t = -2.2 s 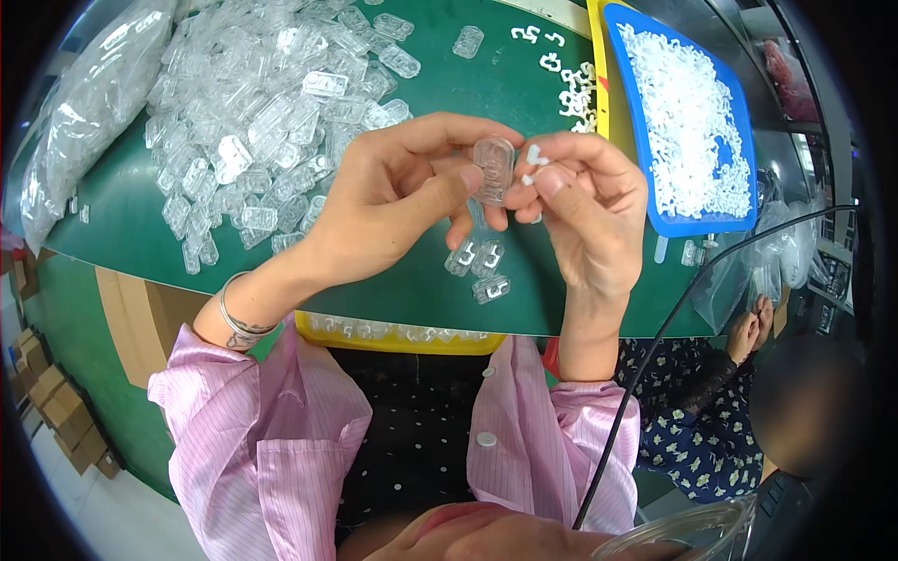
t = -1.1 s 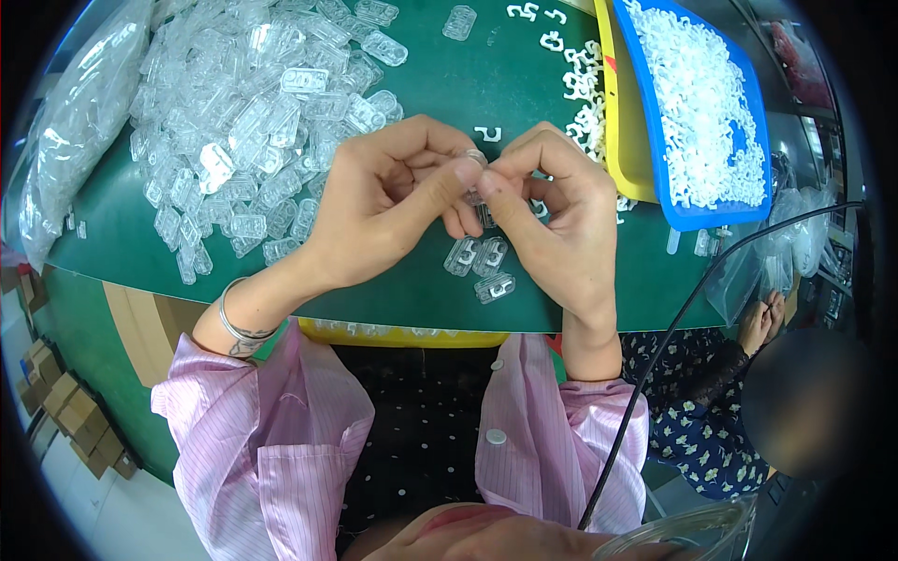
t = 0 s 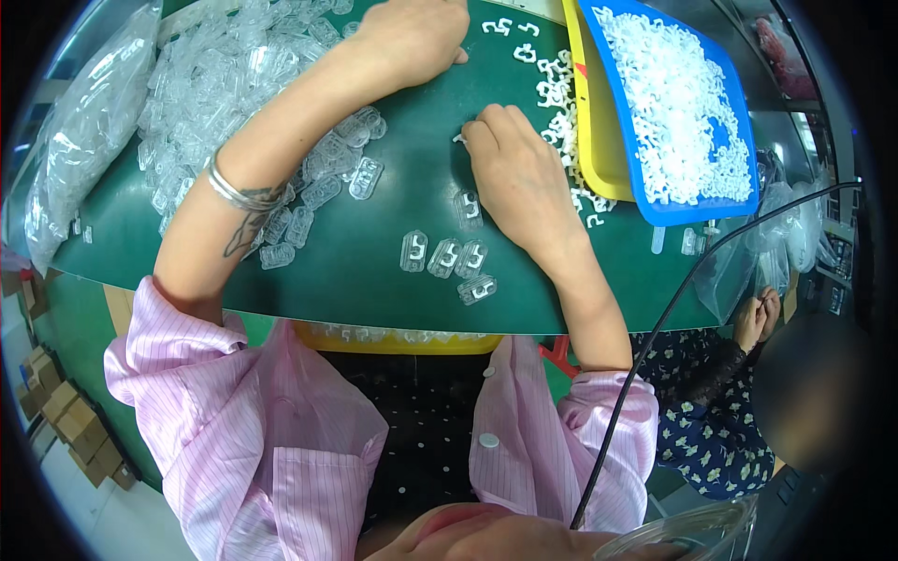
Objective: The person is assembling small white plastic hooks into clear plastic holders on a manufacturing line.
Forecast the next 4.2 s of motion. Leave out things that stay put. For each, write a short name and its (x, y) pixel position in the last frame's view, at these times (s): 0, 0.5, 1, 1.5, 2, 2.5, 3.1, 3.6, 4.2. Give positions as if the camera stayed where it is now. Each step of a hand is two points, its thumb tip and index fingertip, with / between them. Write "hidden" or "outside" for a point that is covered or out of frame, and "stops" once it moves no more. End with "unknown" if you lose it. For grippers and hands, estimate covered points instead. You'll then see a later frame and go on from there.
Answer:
clear plastic holder: (446, 91) (459, 140) (440, 158) (452, 173) (422, 227) (397, 275) stops
small white plastic hook: (460, 137) (508, 149) (454, 163) (456, 171) (426, 224) (401, 273) stops
clear plastic holder: (365, 178) (365, 178) (365, 178) (365, 178) (365, 178) (365, 171) (429, 177) (426, 158) (441, 177)
small white plastic hook: hidden hidden hidden hidden hidden hidden (513, 199) (486, 169) (472, 190)
left hand: (456, 34)/(443, 18) (466, 143)/(485, 109) (434, 165)/(450, 145) (442, 166)/(456, 153) (383, 256)/(390, 239) (377, 206)/(367, 188) (418, 175)/(440, 147) (415, 152)/(435, 123) (434, 176)/(454, 154)
right hand: (486, 155)/(481, 149) (514, 154)/(512, 137) (466, 178)/(471, 163) (459, 190)/(465, 170) (564, 168)/(562, 162) (536, 207)/(531, 193) (539, 216)/(534, 201) (481, 174)/(474, 141) (478, 198)/(481, 174)

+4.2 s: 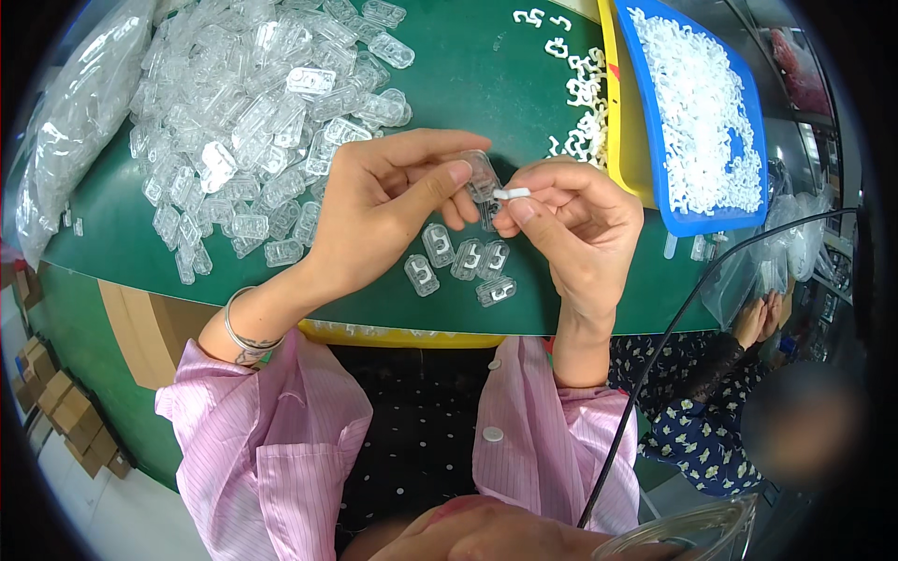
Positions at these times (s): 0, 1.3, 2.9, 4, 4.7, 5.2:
clear plastic holder: (478, 177) (488, 194) hidden (488, 236) stops
small white plastic hook: (511, 194) (489, 192) hidden (490, 234) stops
clear plastic holder: hidden hidden hidden (502, 164) (491, 169) (487, 181)
small white plastic hook: hidden hidden (578, 201) (533, 176) (500, 175) (491, 177)
left hand: (467, 174)/(487, 151) (471, 189)/(485, 171) (469, 222)/(471, 197) (488, 174)/(505, 124) (478, 175)/(487, 153) (483, 179)/(491, 165)
right hand: (516, 202)/(521, 177) (488, 201)/(500, 193) (585, 214)/(589, 196) (559, 173)/(538, 153) (511, 188)/(515, 168) (495, 190)/(512, 169)

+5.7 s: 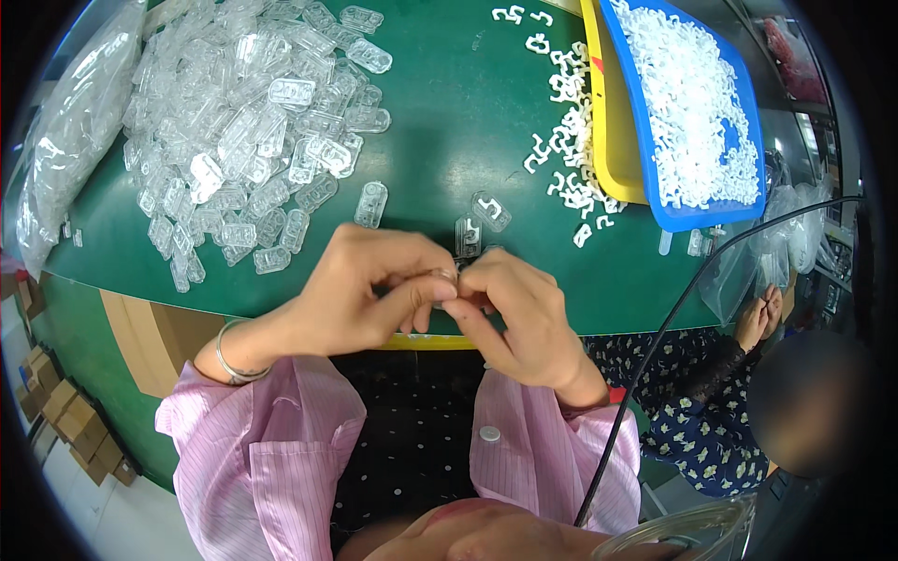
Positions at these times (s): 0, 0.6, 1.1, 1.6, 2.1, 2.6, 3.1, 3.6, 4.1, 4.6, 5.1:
clear plastic holder: (455, 275) (482, 238) stops
small white plastic hook: (476, 205) (484, 235) stops
clear plastic holder: (370, 205) (364, 187) (450, 190) (452, 165) (456, 178) (451, 209) (446, 217) stops
small white plastic hook: hidden hidden (530, 201) (486, 176) (463, 182) (455, 206) (448, 213) stops
clear plastic holder: hidden hidden hidden hidden hidden hidden hidden (444, 144) (450, 171) (447, 166) (443, 181)
small white plastic hook: hidden hidden hidden hidden hidden hidden (549, 147) (513, 193) (468, 183) (451, 176) (445, 187)
left hand: (444, 286)/(444, 286) (370, 205)/(369, 180) (431, 199)/(464, 160) (438, 180)/(451, 133) (445, 199)/(457, 158) (437, 198)/(445, 186) (371, 131)/(370, 112) (422, 154)/(428, 156) (440, 175)/(468, 157) (427, 161)/(465, 149) (437, 195)/(466, 179)
right hand: (461, 288)/(469, 280) (552, 170)/(553, 169) (537, 201)/(528, 180) (495, 185)/(492, 170) (478, 193)/(485, 181) (477, 212)/(475, 202) (566, 184)/(559, 174) (521, 191)/(514, 165) (479, 189)/(477, 167) (468, 189)/(472, 172) (449, 196)/(466, 186)

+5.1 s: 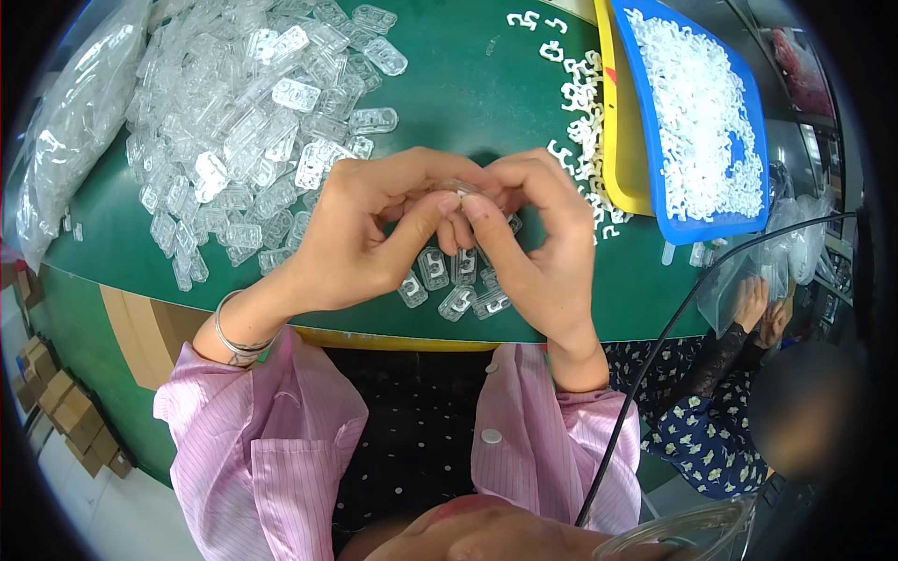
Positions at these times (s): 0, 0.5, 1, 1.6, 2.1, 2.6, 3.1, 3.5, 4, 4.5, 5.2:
clear plastic holder: (462, 192) (433, 223) (448, 238) stops
small white plastic hook: (462, 196) (432, 221) (450, 235) stops
clear plastic holder: (373, 121) (373, 121) (416, 140) (468, 167) (476, 187) (476, 202) (472, 148) (505, 143) stops
small white plastic hook: hidden (556, 149) (546, 155) (491, 188) (476, 193) (478, 205) (476, 150) (509, 141) stops
clear plastic holder: hidden hidden hidden hidden hidden hidden hidden hidden (486, 174) (491, 170) (473, 206)
small white plastic hook: hidden hidden hidden (545, 146) (545, 146) (545, 146) (545, 146) (550, 157) (548, 196) (496, 181) (475, 206)
left hand: (453, 205)/(482, 189) (426, 224)/(433, 211) (378, 140)/(389, 120) (448, 165)/(464, 150) (464, 196)/(483, 182) (464, 205)/(475, 196) (460, 137)/(464, 135) (385, 241)/(403, 212) (472, 170)/(484, 150) (466, 173)/(492, 142) (476, 210)/(490, 199)
right hand: (464, 205)/(482, 196) (563, 178)/(567, 153) (564, 162)/(557, 134) (495, 192)/(492, 169) (481, 195)/(500, 183) (480, 212)/(493, 208) (558, 157)/(555, 142) (554, 160)/(561, 153) (551, 202)/(549, 176) (518, 183)/(519, 168) (496, 204)/(503, 202)

